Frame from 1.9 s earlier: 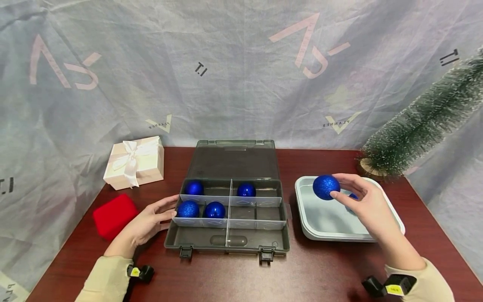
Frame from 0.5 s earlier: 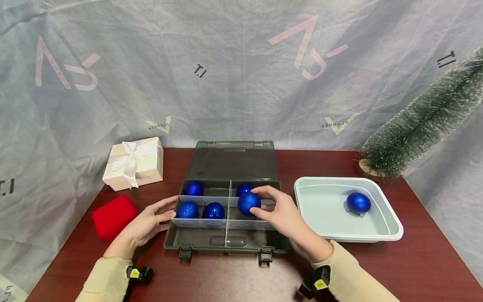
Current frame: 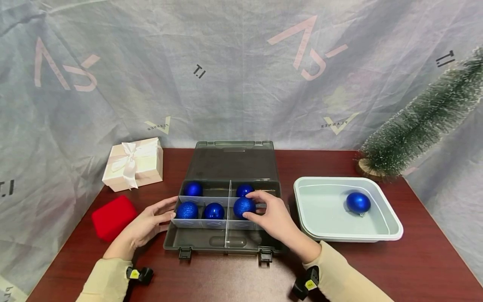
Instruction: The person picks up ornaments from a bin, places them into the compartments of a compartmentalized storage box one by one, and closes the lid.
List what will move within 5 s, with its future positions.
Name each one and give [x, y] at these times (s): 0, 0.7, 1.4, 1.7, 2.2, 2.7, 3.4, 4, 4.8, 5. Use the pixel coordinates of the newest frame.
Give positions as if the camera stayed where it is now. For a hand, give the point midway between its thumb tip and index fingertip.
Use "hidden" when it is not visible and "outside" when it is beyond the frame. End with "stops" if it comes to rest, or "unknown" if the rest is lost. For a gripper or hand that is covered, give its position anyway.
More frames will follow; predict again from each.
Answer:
satin blue ball ornament: [358, 203] [358, 203] [358, 203] [358, 203] [358, 203] [358, 203] [351, 204] [341, 194] [286, 191] [273, 197]
right hand: [247, 206] [247, 209] [291, 191] [323, 183] [360, 181] [359, 188] [350, 201] [342, 189] [290, 189] [276, 195]

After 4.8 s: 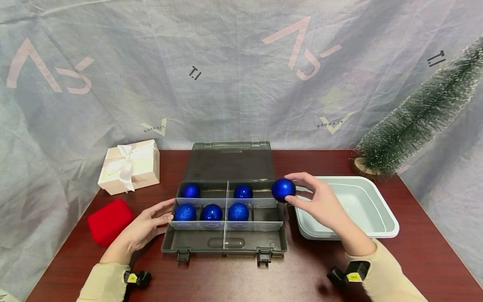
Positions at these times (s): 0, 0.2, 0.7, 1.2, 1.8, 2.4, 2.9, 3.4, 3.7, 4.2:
satin blue ball ornament: [284, 190] [271, 197] [265, 204] [265, 211] [269, 213] stops
right hand: [288, 189] [274, 195] [267, 203] [268, 210] [268, 201] [280, 156] [282, 153] [278, 158] [278, 158] [278, 153]

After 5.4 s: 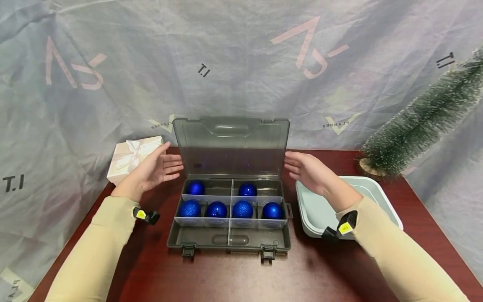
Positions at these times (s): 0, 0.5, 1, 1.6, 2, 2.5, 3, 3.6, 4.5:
translucent gray storage box lid: [232, 148] [231, 152] [230, 166] [231, 191] [232, 204] [231, 209] stops
left hand: [178, 150] [172, 150] [169, 165] [169, 193] [173, 210] [176, 220] [177, 222] [180, 222] [256, 256]
right hand: [289, 154] [294, 153] [298, 164] [297, 196] [294, 218] [291, 230] [290, 237] stops

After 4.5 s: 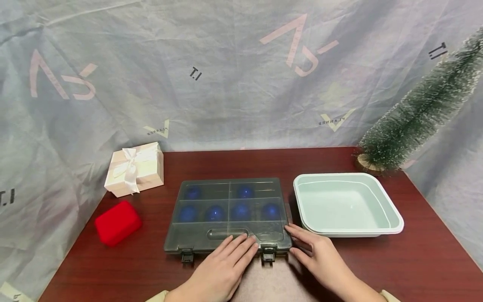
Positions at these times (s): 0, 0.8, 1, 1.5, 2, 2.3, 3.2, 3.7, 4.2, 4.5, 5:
left hand: [255, 260] [256, 273] [255, 264] [255, 256] [251, 259] [251, 259] [251, 259] [255, 262] [255, 262] [254, 261] [191, 254]
right hand: [291, 239] [291, 239] [296, 249] [275, 263] [273, 262] [271, 262] [270, 262] [267, 247] stops

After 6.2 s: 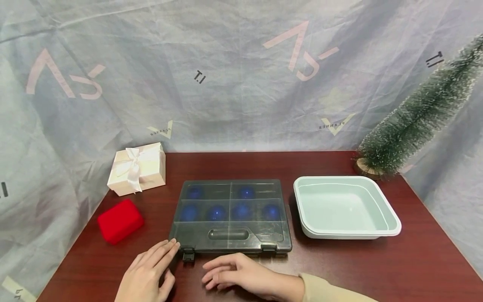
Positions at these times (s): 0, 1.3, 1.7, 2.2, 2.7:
right hand: [211, 272] [186, 256] [189, 248] stops

